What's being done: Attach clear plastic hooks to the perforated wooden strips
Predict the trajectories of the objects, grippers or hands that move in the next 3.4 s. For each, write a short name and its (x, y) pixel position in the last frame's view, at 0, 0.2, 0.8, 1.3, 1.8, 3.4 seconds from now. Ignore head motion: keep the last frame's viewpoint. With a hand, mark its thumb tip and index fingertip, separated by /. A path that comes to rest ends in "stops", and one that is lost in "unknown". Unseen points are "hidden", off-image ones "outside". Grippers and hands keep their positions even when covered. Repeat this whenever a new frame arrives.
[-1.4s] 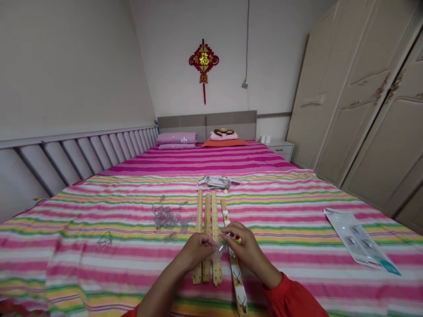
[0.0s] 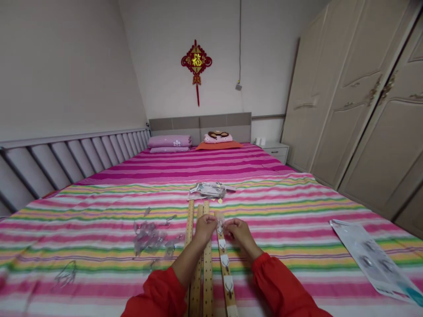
right hand: (225, 225)/(226, 225) (224, 219)/(225, 220) (222, 219)/(223, 221) (221, 220)/(223, 222) (221, 221)/(220, 220) (228, 229)/(229, 234)

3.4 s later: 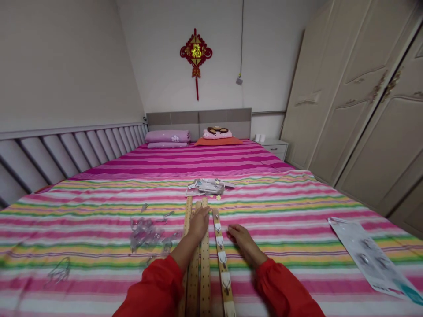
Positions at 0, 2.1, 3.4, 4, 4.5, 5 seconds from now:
wooden strip with white hooks: (222, 255) hidden (306, 248) (307, 247) (306, 247) (305, 252)
clear plastic hook: (216, 217) hidden (286, 205) (286, 204) (284, 204) (283, 208)
left hand: (208, 216)/(212, 209) (154, 274)/(156, 266) (154, 271)/(155, 265) (155, 272)/(155, 265) (155, 273)/(156, 266) (154, 277)/(157, 268)

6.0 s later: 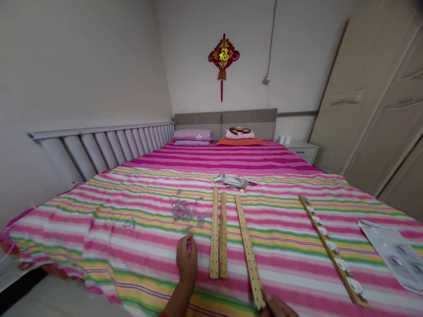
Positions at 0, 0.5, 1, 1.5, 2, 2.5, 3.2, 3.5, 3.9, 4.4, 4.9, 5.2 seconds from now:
clear plastic hook: hidden hidden (196, 243) (240, 280) (251, 276) (254, 284) (272, 268) (271, 271) (261, 280) (259, 284) stops
left hand: (192, 240)/(192, 236) (190, 226)/(190, 227) (195, 241)/(194, 239) (239, 270)/(235, 272) (252, 286)/(249, 285) (248, 282)/(242, 280) (244, 271)/(239, 268) (250, 280)/(246, 277) (256, 275)/(250, 277) (254, 275)/(249, 278) (250, 274)/(248, 277) (250, 275)/(247, 278)

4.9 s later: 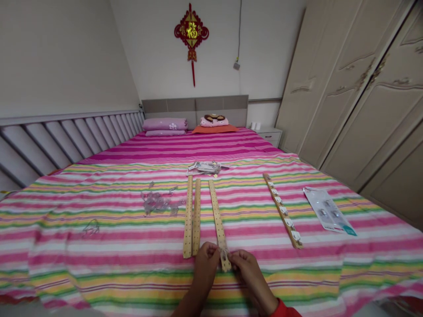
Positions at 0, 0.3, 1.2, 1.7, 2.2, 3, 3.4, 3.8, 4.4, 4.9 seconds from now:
clear plastic hook: hidden hidden hidden hidden (173, 210) (173, 217) (172, 220) stops
left hand: (220, 248)/(218, 251) (220, 248)/(217, 251) (220, 242)/(217, 243) (217, 235)/(216, 236) (172, 211)/(171, 215) (172, 219)/(173, 219) (171, 222)/(170, 222) stops
right hand: (229, 253)/(234, 263) (229, 253)/(234, 262) (226, 250)/(232, 264) (223, 248)/(225, 261) (223, 236)/(224, 242) (178, 212)/(172, 212) (179, 205)/(177, 210) (175, 216)/(176, 220) (176, 216)/(176, 222) (175, 216)/(177, 219)

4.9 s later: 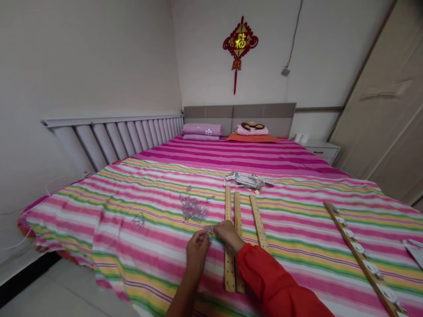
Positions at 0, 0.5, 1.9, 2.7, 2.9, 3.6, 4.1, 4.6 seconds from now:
clear plastic hook: (210, 232) (208, 233) (238, 252) (278, 259) (275, 260) (272, 262) (272, 264) (271, 265)
left hand: (210, 235)/(207, 232) (211, 237)/(209, 233) (233, 254)/(239, 260) (262, 258)/(256, 259) (260, 258)/(260, 257) (261, 264)/(270, 256) (265, 262)/(268, 260) (264, 262)/(270, 263)
right hand: (213, 229)/(216, 233) (214, 230)/(215, 234) (238, 244)/(235, 246) (279, 252)/(281, 259) (274, 253)/(279, 261) (272, 254)/(277, 261) (268, 252)/(276, 262) (262, 247)/(276, 259)

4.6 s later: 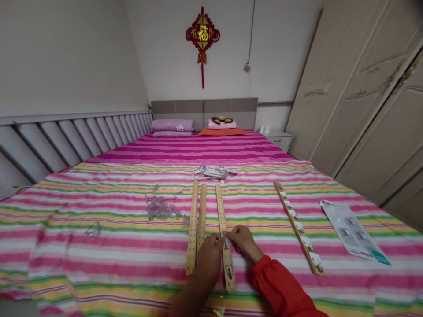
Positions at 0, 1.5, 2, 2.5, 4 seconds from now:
clear plastic hook: hidden (180, 218) (206, 223) (219, 241) (224, 255)
left hand: (222, 243)/(228, 242) (177, 217)/(177, 218) (199, 226)/(197, 227) (207, 254)/(216, 250) (220, 246)/(222, 241)
right hand: (223, 230)/(233, 237) (231, 224)/(236, 235) (231, 228)/(234, 241) (230, 238)/(228, 250) (231, 250)/(235, 258)

